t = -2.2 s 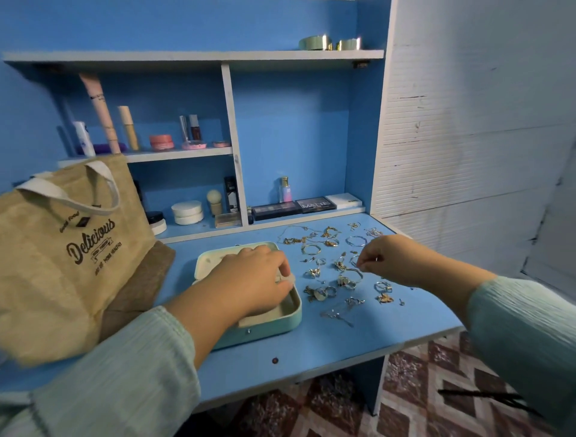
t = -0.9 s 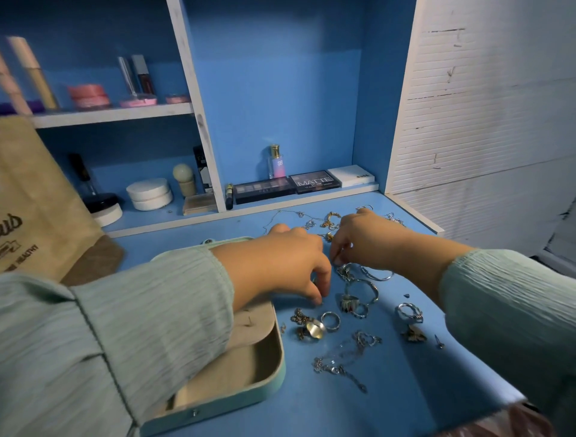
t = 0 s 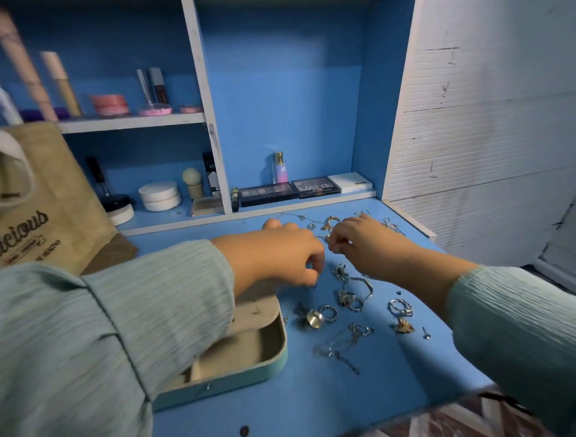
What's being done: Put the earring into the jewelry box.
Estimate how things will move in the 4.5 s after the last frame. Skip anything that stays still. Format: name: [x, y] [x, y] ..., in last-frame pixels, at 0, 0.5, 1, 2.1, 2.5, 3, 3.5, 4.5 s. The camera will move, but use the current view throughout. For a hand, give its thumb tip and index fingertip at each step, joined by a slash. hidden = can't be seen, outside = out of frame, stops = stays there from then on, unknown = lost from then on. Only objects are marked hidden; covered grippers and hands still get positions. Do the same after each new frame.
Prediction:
mint jewelry box with cream earring flap: [252, 329] [252, 329] [220, 300] [226, 289] stops
left hand: [322, 269]/[324, 268] [251, 281]/[246, 291] [134, 269]/[137, 271] [150, 271]/[150, 261] [148, 269]/[145, 262] [156, 273]/[152, 266] [157, 269]/[157, 266] [153, 278]/[156, 271]
right hand: [336, 241]/[329, 248] [277, 277]/[271, 290] [240, 256]/[234, 270] [246, 233]/[235, 239] [239, 246]/[228, 253] [240, 248]/[232, 251] [238, 249]/[231, 251] [210, 248]/[203, 253]

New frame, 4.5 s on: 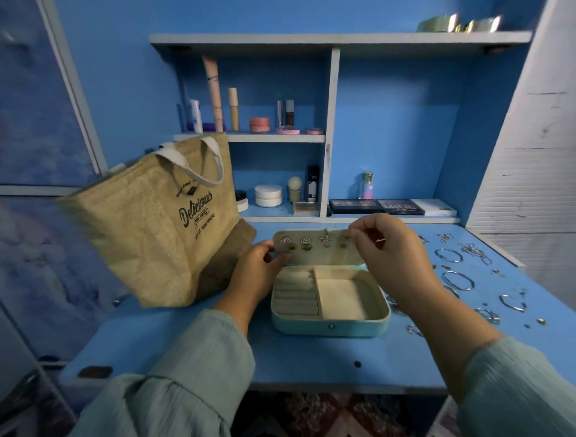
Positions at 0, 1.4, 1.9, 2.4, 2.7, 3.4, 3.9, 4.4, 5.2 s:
mint jewelry box with cream earring flap: [324, 275] [332, 284] [333, 285] [332, 284] [331, 284] [332, 283] [333, 282] [334, 282] [326, 283]
left hand: [290, 248]/[289, 245] [290, 267]/[285, 262] [289, 267]/[285, 264] [289, 266]/[285, 264] [289, 267]/[285, 265] [287, 267]/[285, 265] [287, 266]/[284, 264] [286, 264]/[283, 261] [283, 267]/[278, 254]
right hand: [351, 229]/[348, 230] [294, 252]/[289, 254] [293, 256]/[288, 258] [292, 258]/[286, 258] [291, 259]/[285, 259] [290, 254]/[287, 259] [285, 254]/[283, 257] [299, 248]/[290, 251] [364, 273]/[354, 261]

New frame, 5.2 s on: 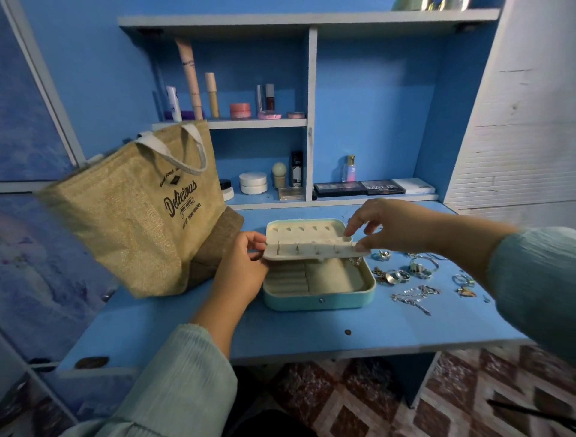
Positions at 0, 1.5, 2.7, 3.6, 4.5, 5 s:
mint jewelry box with cream earring flap: [315, 263] [335, 299] [335, 299] [335, 299] [335, 299] [318, 256]
left hand: [272, 250]/[266, 237] [389, 241]/[395, 244] [365, 227]/[365, 224] [370, 237]/[366, 234] [345, 225]/[346, 230] [301, 215]/[307, 215]
right hand: [350, 249]/[340, 238] [439, 243]/[440, 252] [426, 226]/[412, 225] [415, 232]/[409, 235] [365, 242]/[363, 248] [355, 216]/[357, 225]

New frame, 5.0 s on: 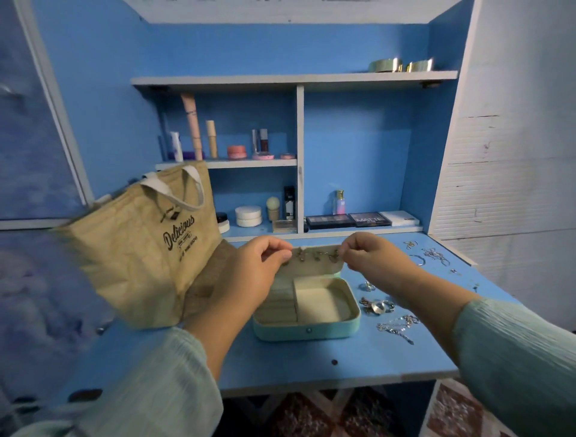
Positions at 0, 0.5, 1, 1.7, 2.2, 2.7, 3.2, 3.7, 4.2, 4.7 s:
small stud earring: [292, 251] [280, 264] [284, 262] [286, 262] [285, 258] hidden hidden hidden hidden hidden
left hand: [288, 249]/[294, 249] [277, 266]/[280, 259] [282, 258]/[283, 255] [282, 259]/[284, 256] [283, 256]/[275, 245] [284, 260]/[260, 227] [284, 257]/[265, 241] [285, 265]/[274, 257] [285, 278]/[279, 272] [277, 284]/[277, 278]
right hand: [338, 249]/[340, 258] [319, 261]/[318, 265] [314, 251]/[314, 253] [315, 252]/[316, 254] [314, 253]/[315, 254] [314, 253]/[315, 255] [322, 250]/[322, 252] [310, 225]/[308, 232] [306, 251]/[304, 257] [290, 261]/[288, 267]

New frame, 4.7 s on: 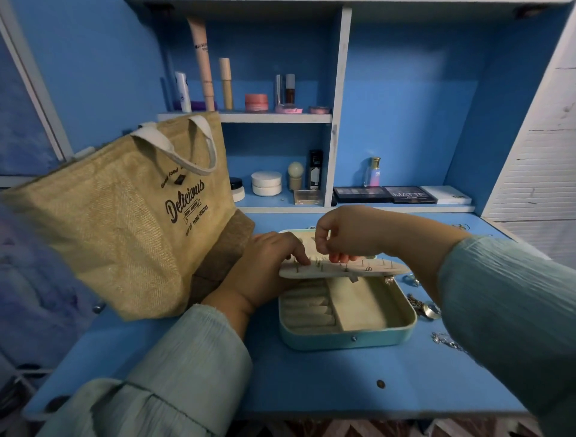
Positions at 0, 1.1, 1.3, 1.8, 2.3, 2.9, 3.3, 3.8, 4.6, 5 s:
left hand: [305, 272]/[305, 264] [305, 271]/[304, 268] [306, 270]/[304, 267] [307, 271]/[303, 267] [305, 270]/[305, 267] [303, 266]/[303, 266] [304, 268]/[304, 267] [306, 267]/[305, 267] [314, 262]/[305, 262] [314, 253]/[296, 243]
right hand: [323, 244]/[321, 254] [315, 256]/[312, 258] [313, 258]/[313, 259] [313, 255]/[309, 259] [316, 253]/[310, 254] [312, 256]/[309, 264] [313, 254]/[309, 259] [313, 258]/[308, 264] [316, 249]/[309, 258] [372, 220]/[365, 230]

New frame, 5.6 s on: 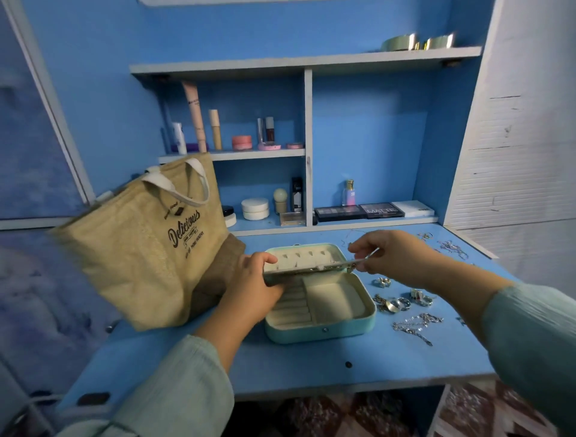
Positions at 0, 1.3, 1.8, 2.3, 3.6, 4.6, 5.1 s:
mint jewelry box with cream earring flap: [315, 285] [338, 307] [338, 307] [338, 307] [318, 283] stops
small stud earring: hidden hidden hidden hidden [311, 225] [305, 257] [310, 256]
left hand: [283, 280]/[276, 258] [376, 259]/[374, 260] [379, 262]/[387, 261] [379, 259]/[382, 262] [313, 226]/[315, 221] [301, 257]/[303, 251] [307, 251]/[307, 250]
right hand: [354, 266]/[348, 254] [418, 249]/[410, 250] [406, 249]/[398, 252] [405, 255]/[401, 259] [361, 235]/[362, 237] [337, 237]/[336, 240] [339, 238]/[337, 241]

